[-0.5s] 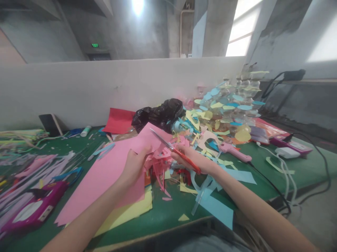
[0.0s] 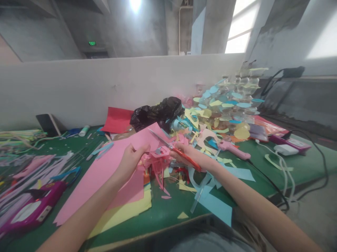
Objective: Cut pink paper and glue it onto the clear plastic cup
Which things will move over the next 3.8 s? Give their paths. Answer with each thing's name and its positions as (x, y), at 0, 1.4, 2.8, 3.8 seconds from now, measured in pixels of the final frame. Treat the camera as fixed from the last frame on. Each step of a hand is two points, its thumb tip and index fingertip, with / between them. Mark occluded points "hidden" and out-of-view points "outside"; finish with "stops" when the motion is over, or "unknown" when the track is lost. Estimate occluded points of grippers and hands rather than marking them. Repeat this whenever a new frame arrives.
left hand: (150, 144)/(149, 147) (149, 142)/(149, 142) (150, 142)/(148, 138) (149, 142)/(149, 139)

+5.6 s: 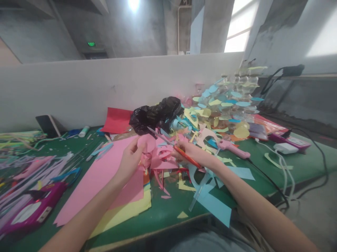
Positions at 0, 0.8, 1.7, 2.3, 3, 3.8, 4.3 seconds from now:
clear plastic cup topped with pink paper: (147, 146) (149, 147) (150, 149) (146, 150) (149, 150) (149, 144) (158, 145)
right hand: (168, 156)/(179, 154) (168, 152)/(179, 153) (169, 153)/(180, 153) (176, 149)/(184, 150) (176, 150)/(184, 150) (169, 150)/(166, 139) (166, 150)/(167, 143)

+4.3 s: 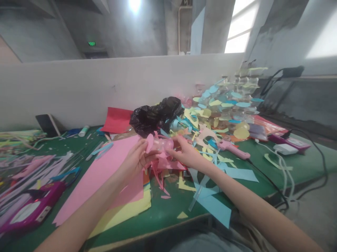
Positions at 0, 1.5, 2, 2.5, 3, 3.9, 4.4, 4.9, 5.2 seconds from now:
clear plastic cup topped with pink paper: (158, 145) (160, 146) (183, 122) (191, 89) (190, 98) stops
left hand: (150, 142)/(148, 145) (153, 144)/(150, 146) (148, 139)/(147, 146) (145, 143)/(144, 151) (142, 148)/(147, 144) (136, 151)/(139, 148) (116, 145)/(116, 145) unknown
right hand: (166, 150)/(168, 143) (171, 143)/(176, 150) (191, 114)/(195, 123) (195, 84)/(197, 91) (192, 88)/(196, 92) (179, 146)/(191, 151) (179, 157)/(191, 163) (186, 153)/(197, 162) (186, 151)/(195, 161)

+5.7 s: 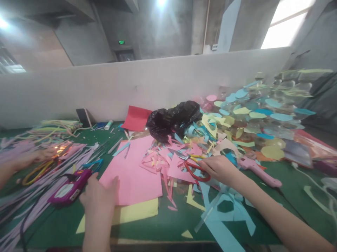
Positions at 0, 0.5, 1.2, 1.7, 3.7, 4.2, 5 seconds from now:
large pink paper sheet: (133, 169) (133, 170) (120, 158) (142, 142) (168, 163) (168, 156) (175, 151)
right hand: (199, 162)/(206, 172) (197, 164)/(205, 173) (196, 163)/(204, 174) (196, 167)/(193, 158) (196, 177)/(183, 171) (185, 178)/(183, 171) (195, 150)/(198, 164)

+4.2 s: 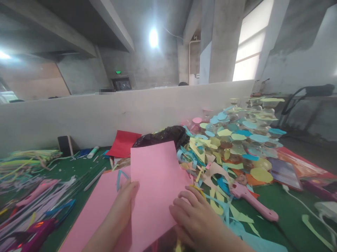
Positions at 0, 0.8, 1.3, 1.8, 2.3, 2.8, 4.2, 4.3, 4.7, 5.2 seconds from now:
large pink paper sheet: (155, 190) (162, 183) (157, 182) (159, 183) (163, 183) (163, 185) (166, 192) (166, 192) (168, 195) (168, 194)
right hand: (173, 222)/(170, 212) (182, 184)/(187, 200) (180, 194)/(184, 203) (178, 197)/(178, 195) (180, 191)/(183, 171) (177, 190)/(178, 199) (179, 190)/(180, 203) (178, 189)/(180, 202) (182, 183)/(178, 194) (181, 184)/(182, 197)

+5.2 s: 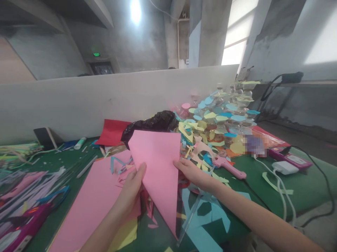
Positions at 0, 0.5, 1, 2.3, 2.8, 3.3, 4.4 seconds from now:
large pink paper sheet: (159, 169) (159, 172) (157, 170) (160, 148) (159, 148) (161, 144) (171, 135)
left hand: (150, 165)/(154, 167) (142, 161)/(143, 166) (136, 155)/(137, 161) (152, 150)/(151, 152) (156, 154)/(155, 153) (162, 157)/(163, 152) (174, 163)/(170, 161)
right hand: (170, 160)/(172, 171) (170, 162)/(174, 173) (169, 163)/(174, 173) (173, 144)/(177, 154) (174, 143)/(173, 154) (175, 141)/(171, 148) (184, 134)/(179, 141)

